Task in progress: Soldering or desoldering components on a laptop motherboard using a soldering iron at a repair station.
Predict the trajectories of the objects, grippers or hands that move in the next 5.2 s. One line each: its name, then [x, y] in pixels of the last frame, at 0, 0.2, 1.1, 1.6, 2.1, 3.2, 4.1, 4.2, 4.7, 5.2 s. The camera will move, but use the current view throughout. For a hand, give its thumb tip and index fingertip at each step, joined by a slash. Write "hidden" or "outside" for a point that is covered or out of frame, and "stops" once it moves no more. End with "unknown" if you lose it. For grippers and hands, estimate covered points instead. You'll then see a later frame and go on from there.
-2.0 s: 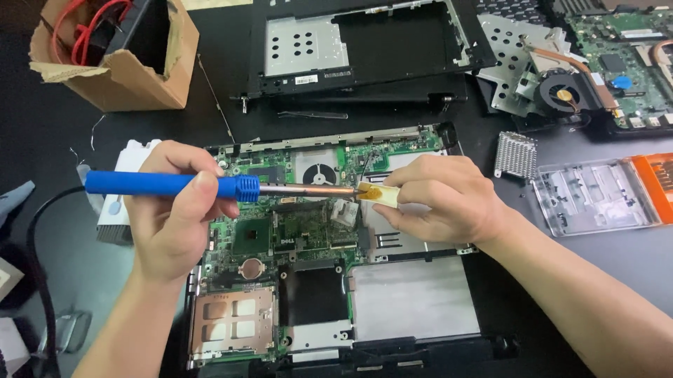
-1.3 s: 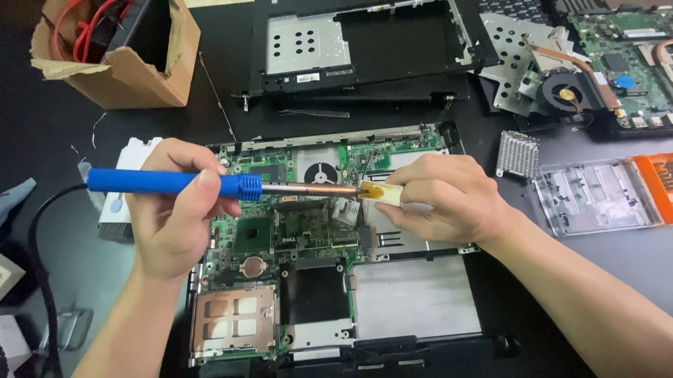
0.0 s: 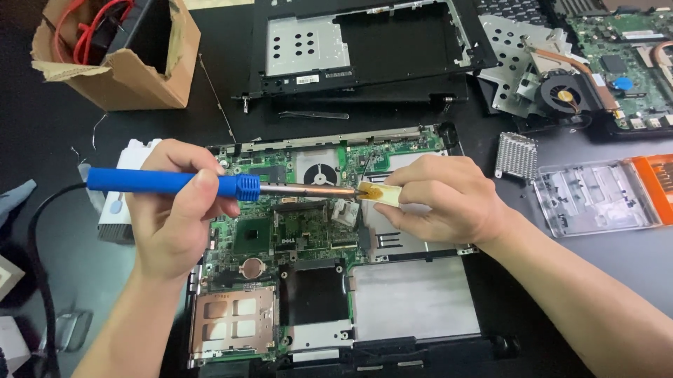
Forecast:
left hand: [212, 170]/[220, 171] [203, 168]/[213, 170] [210, 169]/[217, 172] [214, 173]/[223, 175] [214, 172]/[223, 171] [216, 174]/[226, 174] [214, 174]/[224, 174] [214, 173]/[224, 174] [209, 172]/[223, 175] [196, 171]/[213, 178]

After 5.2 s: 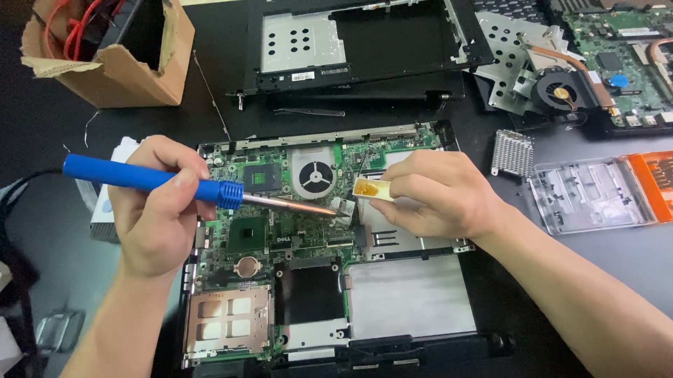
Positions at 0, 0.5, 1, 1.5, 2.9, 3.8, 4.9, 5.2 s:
blue-handled soldering iron: [208, 191] [198, 197] [198, 202] [205, 204] [226, 205] [216, 198] stops
left hand: [189, 169]/[207, 176] [181, 174]/[199, 181] [184, 177]/[199, 189] [192, 179]/[207, 190] [216, 181]/[226, 195] [206, 174]/[216, 186] [210, 176]/[221, 188] [211, 175]/[222, 188]

